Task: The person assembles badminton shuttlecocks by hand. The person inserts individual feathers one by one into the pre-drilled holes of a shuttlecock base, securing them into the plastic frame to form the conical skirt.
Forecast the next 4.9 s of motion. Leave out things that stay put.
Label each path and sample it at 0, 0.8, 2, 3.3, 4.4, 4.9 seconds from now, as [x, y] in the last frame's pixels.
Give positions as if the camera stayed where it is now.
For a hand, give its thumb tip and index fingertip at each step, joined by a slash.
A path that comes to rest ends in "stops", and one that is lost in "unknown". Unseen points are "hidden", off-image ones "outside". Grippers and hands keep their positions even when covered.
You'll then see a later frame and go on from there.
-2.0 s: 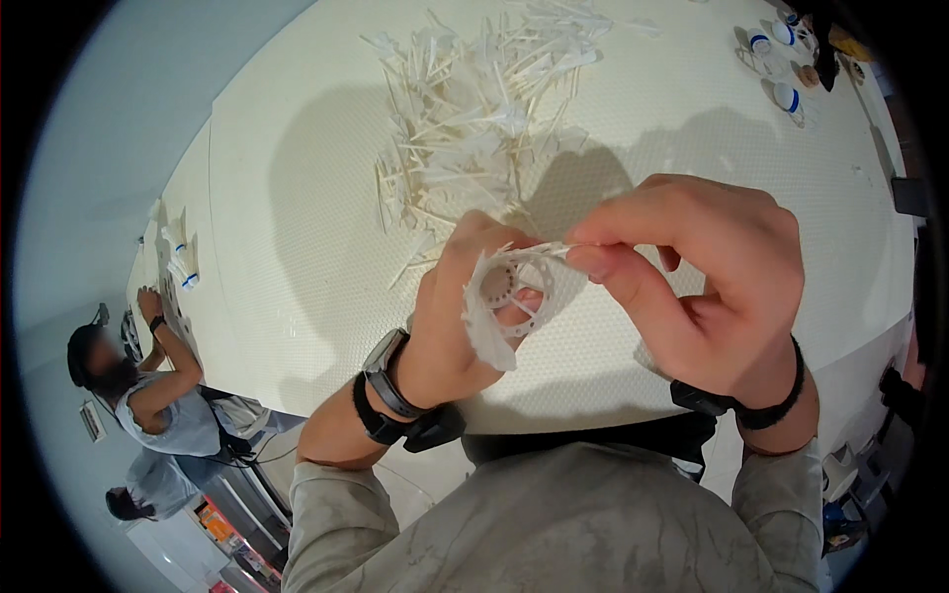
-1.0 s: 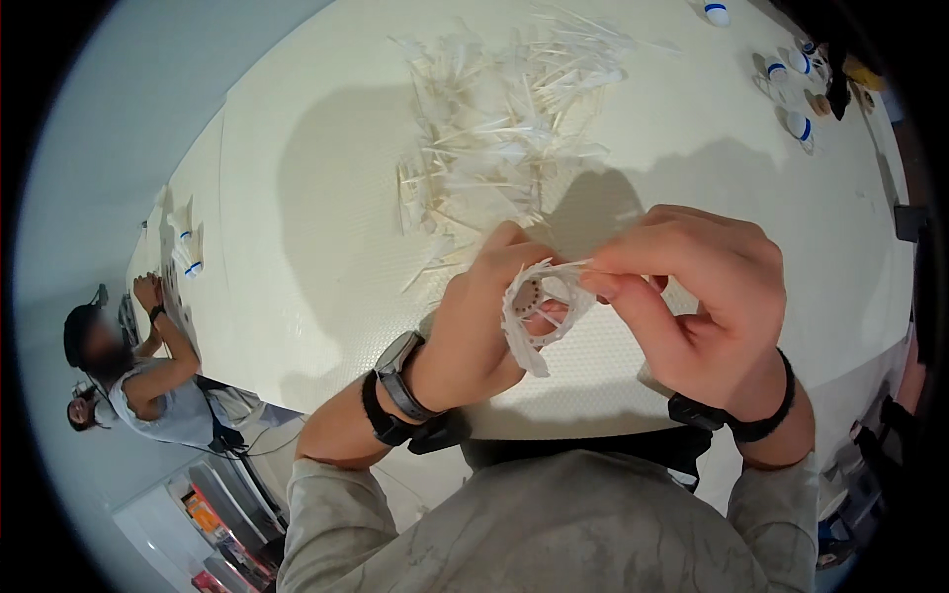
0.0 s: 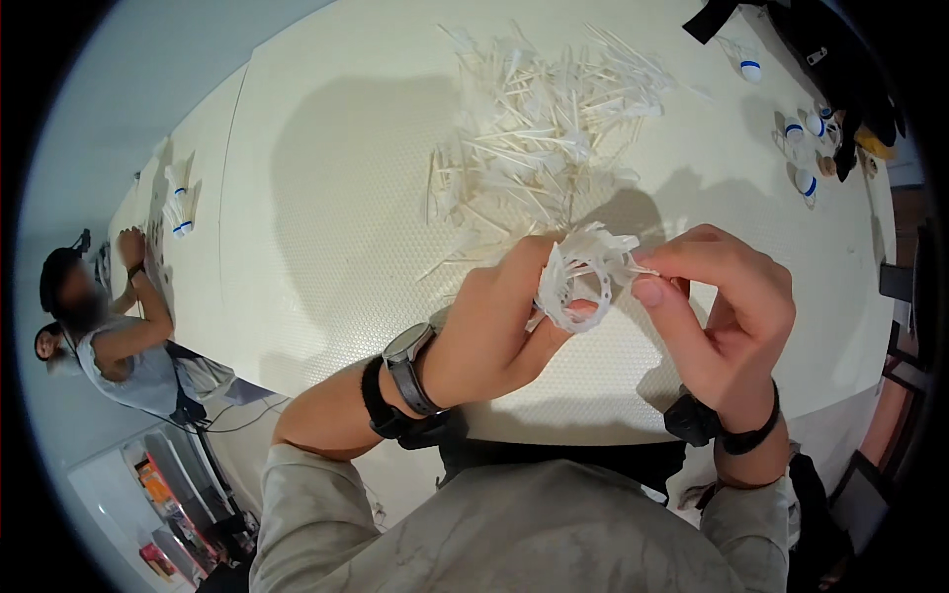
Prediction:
partly feathered shuttlecock with blue band: [580, 279] [573, 270] [422, 219] [508, 247] [559, 311] [561, 310]
white feather: hidden hidden [574, 187] [654, 222] [664, 288] [666, 303]
left hand: [582, 312]/[576, 249] [567, 302]/[564, 252] [503, 233]/[483, 224] [553, 302]/[546, 260] [568, 321]/[577, 260] [561, 317]/[576, 254]
right hand: [644, 281]/[648, 265] [652, 258]/[645, 250] [610, 232]/[598, 247] [630, 255]/[624, 246] [634, 290]/[649, 270] [633, 297]/[649, 280]

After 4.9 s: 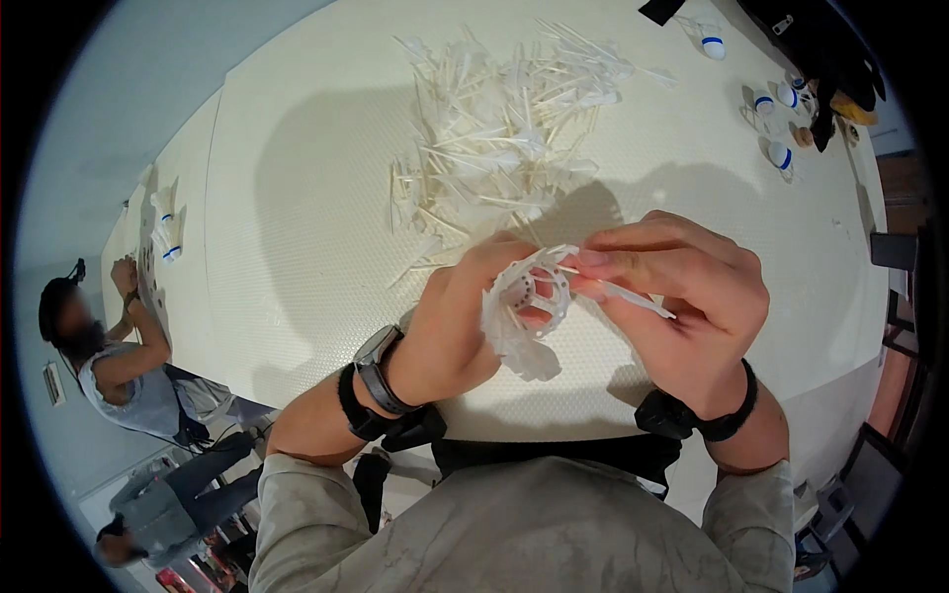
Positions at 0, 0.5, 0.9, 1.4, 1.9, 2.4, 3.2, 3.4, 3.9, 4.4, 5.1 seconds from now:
partly feathered shuttlecock with blue band: [525, 307] [531, 310] [537, 295] [536, 299] [536, 317] [534, 326] [531, 326] [544, 326] [576, 329] [586, 335] [351, 222]
white feather: [620, 292] [601, 312] [615, 244] [603, 264] [586, 272] [578, 285] [568, 285] hidden hidden hidden hidden
left hand: [529, 314]/[532, 251] [540, 321]/[542, 252] [535, 312]/[536, 245] [535, 320]/[536, 252] [553, 335]/[535, 268] [555, 337]/[538, 275] [550, 335]/[540, 242] [543, 327]/[529, 204] [541, 334]/[555, 227] [545, 328]/[569, 253] [433, 221]/[418, 209]
right hand: [587, 289]/[599, 270] [594, 283]/[580, 273] [612, 264]/[620, 234] [614, 268]/[610, 248] [619, 271]/[618, 257] [616, 285]/[615, 272] [594, 287]/[605, 270] [590, 308]/[580, 261] [605, 317]/[592, 289] [617, 320]/[579, 288] [536, 344]/[532, 317]

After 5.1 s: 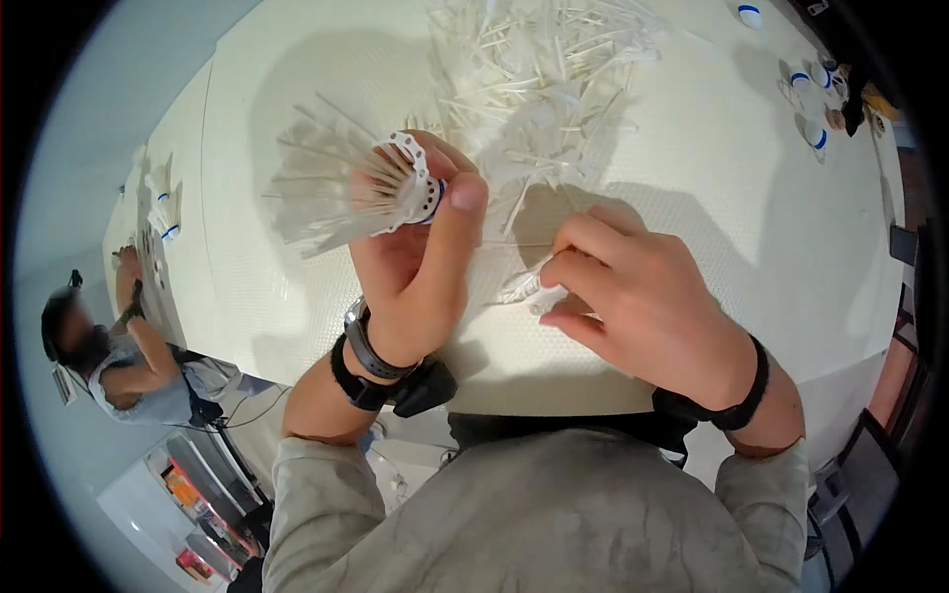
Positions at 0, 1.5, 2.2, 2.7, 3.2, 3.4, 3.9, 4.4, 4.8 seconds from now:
partly feathered shuttlecock with blue band: [363, 184] [473, 261] [518, 291] [514, 290] [512, 281] [521, 283] [527, 290] [530, 291] [533, 297]
white feather: [522, 285] [618, 214] [650, 236] [642, 246] [649, 252] [643, 251] [638, 243] [625, 251] [618, 259]
left hand: [462, 181]/[444, 167] [542, 263]/[531, 245] [570, 295]/[535, 231] [547, 284]/[540, 230] [544, 294]/[542, 246] [548, 297]/[548, 243] [558, 308]/[557, 254] stops
right hand: [567, 314]/[565, 286] [638, 229]/[634, 205] [672, 252]/[673, 225] [653, 250]/[662, 229] [658, 256]/[677, 244] [660, 255]/[671, 240] [673, 250]/[660, 229] [657, 251]/[656, 241] [648, 259]/[653, 256]

